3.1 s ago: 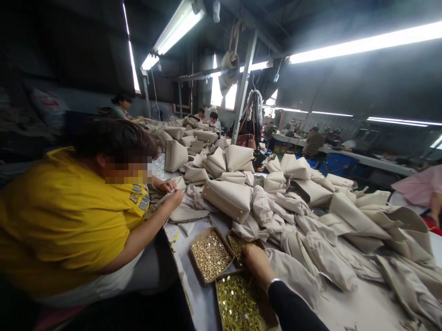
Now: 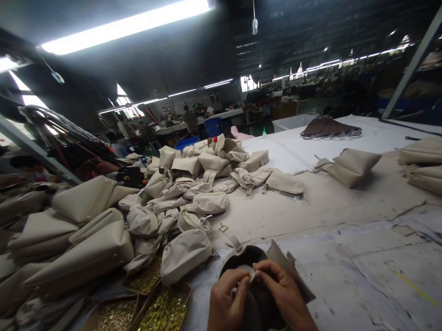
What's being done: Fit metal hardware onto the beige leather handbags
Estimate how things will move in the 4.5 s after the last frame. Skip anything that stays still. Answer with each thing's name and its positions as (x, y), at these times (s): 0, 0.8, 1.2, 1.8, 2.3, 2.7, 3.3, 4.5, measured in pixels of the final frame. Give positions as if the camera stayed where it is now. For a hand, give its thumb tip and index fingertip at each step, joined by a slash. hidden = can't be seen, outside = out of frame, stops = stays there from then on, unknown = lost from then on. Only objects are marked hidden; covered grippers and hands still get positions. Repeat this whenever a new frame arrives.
beige leather handbag with drawstring lining: (261, 290) (260, 294) (256, 299) (251, 306) (251, 309) (249, 310) (247, 308) (250, 306)
left hand: (243, 277)/(247, 276) (233, 257)/(235, 251) (234, 255)/(234, 258) (228, 261)/(224, 269) (227, 264)/(226, 272) (228, 263)/(228, 271) stops
right hand: (255, 272)/(255, 274) (254, 261)/(254, 262) (244, 261)/(245, 263) (234, 273)/(227, 280) (234, 275)/(229, 279) (233, 272)/(231, 276) (233, 270)/(231, 273) (234, 266)/(231, 269)

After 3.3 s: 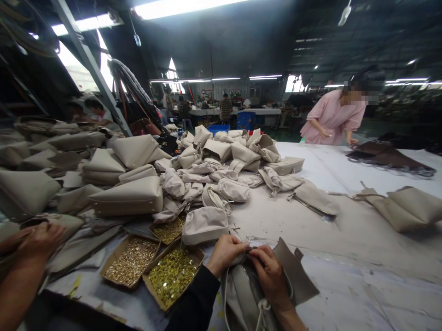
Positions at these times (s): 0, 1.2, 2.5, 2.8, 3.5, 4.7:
beige leather handbag with drawstring lining: (259, 292) (262, 292) (251, 307) (250, 311) (255, 305) (259, 301)
left hand: (250, 245)/(244, 253) (249, 244)/(243, 254) (240, 248)/(236, 245) (240, 248)/(235, 243) (240, 249)/(236, 245) (244, 249)/(240, 246)
right hand: (252, 255)/(248, 257) (252, 252)/(249, 253) (244, 275)/(238, 274) (227, 275)/(228, 277) (239, 245)/(233, 243) (243, 245)/(245, 247)

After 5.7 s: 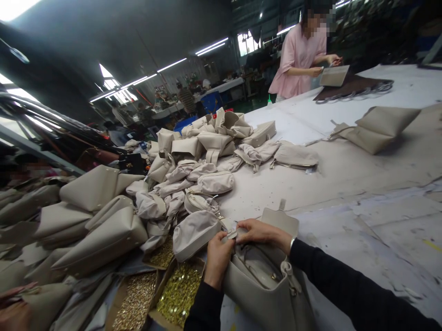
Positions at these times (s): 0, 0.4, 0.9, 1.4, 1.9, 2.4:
beige leather handbag with drawstring lining: (266, 280) (266, 281) (264, 280) (260, 276) (261, 273) (264, 280)
left hand: (234, 240)/(233, 235) (234, 241)/(231, 244) (232, 237)/(231, 243) (230, 243)/(238, 244) stops
right hand: (237, 243)/(237, 238) (235, 245)/(234, 241) (237, 246)/(236, 241) (238, 255)/(236, 247) (240, 251)/(240, 248) (241, 243)/(242, 244)

